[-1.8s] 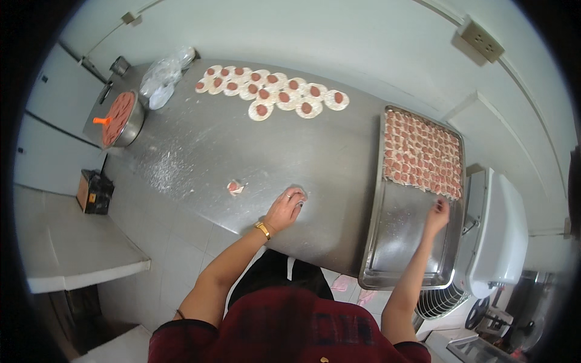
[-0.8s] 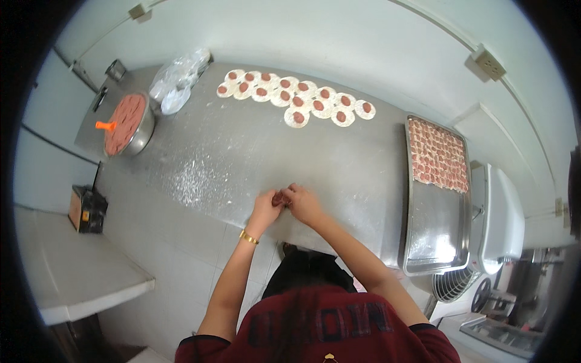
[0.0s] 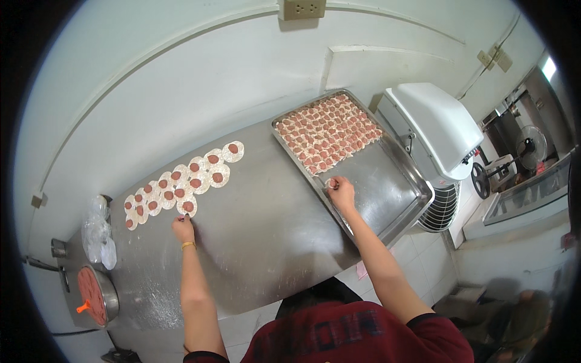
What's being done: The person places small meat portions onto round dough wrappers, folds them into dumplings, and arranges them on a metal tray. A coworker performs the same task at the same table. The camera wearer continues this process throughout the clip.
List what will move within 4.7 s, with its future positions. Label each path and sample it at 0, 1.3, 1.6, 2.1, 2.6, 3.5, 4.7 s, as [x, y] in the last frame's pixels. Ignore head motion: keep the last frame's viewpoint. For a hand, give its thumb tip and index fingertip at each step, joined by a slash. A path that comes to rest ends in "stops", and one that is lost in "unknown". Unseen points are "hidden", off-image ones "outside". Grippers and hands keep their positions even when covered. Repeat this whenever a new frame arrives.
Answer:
pleated meat dumpling: [332, 183] [319, 177] stops
round dough wrapper with meat filling: [187, 206] [214, 254] [236, 256] [257, 249] [266, 247] [279, 245] [293, 254]
left hand: [186, 215]/[183, 218] [201, 261]/[205, 252] [219, 263]/[224, 254] [234, 256]/[240, 248] [242, 254]/[248, 248] [256, 255]/[260, 246] [285, 252]/[285, 251]
right hand: [330, 187]/[331, 180] [328, 177]/[322, 172] [332, 177]/[325, 173] [343, 168]/[336, 163] [353, 161]/[347, 157] [367, 150]/[364, 146] [299, 248]/[297, 246]

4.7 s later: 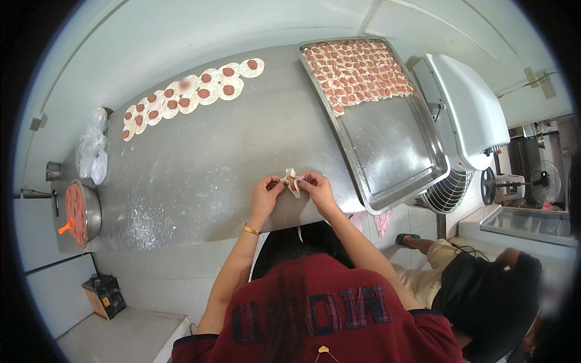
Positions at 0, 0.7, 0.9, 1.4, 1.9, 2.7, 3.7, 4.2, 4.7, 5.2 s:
round dough wrapper with meat filling: [292, 183] [298, 175] [301, 177] [298, 185] [298, 186] [306, 192] stops
left hand: [283, 182]/[283, 181] [290, 178]/[287, 177] [292, 183]/[288, 178] [289, 190]/[290, 185] [293, 190]/[292, 177] [302, 196]/[302, 185] [304, 200]/[301, 192] [303, 198]/[301, 191] stops
right hand: [299, 181]/[298, 178] [308, 179]/[307, 171] [310, 184]/[308, 175] [303, 193]/[303, 181] [302, 189]/[302, 184] [315, 196]/[310, 185] [316, 198]/[310, 190] [316, 199]/[310, 189] [317, 198]/[312, 187] [311, 200]/[307, 189]

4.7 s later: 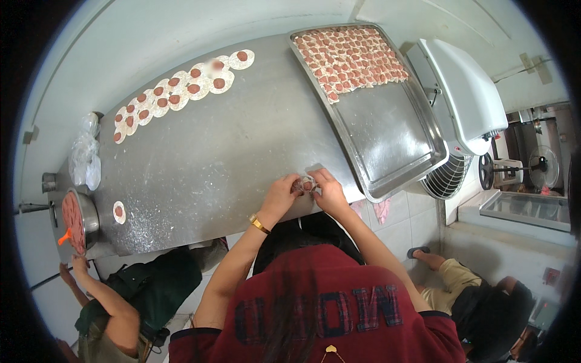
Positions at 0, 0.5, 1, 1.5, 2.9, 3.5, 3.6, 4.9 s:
round dough wrapper with meat filling: [307, 186] [303, 186] [344, 149] [341, 102] [343, 96] stops
round dough wrapper with meat filling: [220, 83] [220, 83] [220, 83] [220, 81] [260, 156] [269, 169] [269, 169] [290, 175]
left hand: [300, 190]/[299, 181] [297, 191]/[298, 180] [218, 113]/[213, 113] [215, 99]/[211, 102] [253, 167]/[248, 159] [265, 176]/[265, 166] [265, 175]/[264, 167] [286, 180]/[280, 173]
right hand: [316, 189]/[309, 177] [310, 191]/[304, 180] [340, 157]/[344, 145] [339, 112]/[343, 105] [279, 150]/[279, 142] [281, 171]/[278, 163] [282, 170]/[279, 163] [300, 178]/[294, 165]

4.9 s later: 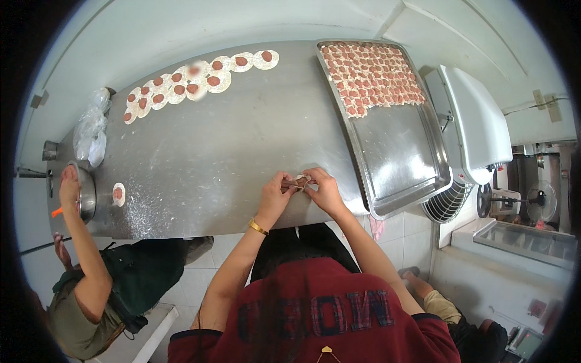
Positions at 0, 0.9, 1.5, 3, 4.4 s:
round dough wrapper with meat filling: [301, 182] [299, 188] [301, 187] [304, 176] [363, 115]
round dough wrapper with meat filling: [215, 81] [215, 81] [215, 81] [215, 81] [255, 140]
left hand: [294, 187]/[290, 179] [298, 193]/[293, 185] [298, 192]/[294, 185] [289, 177]/[289, 167] [244, 160]/[240, 159]
right hand: [308, 187]/[304, 173] [308, 190]/[301, 181] [311, 188]/[304, 179] [308, 181]/[305, 169] [361, 121]/[366, 111]

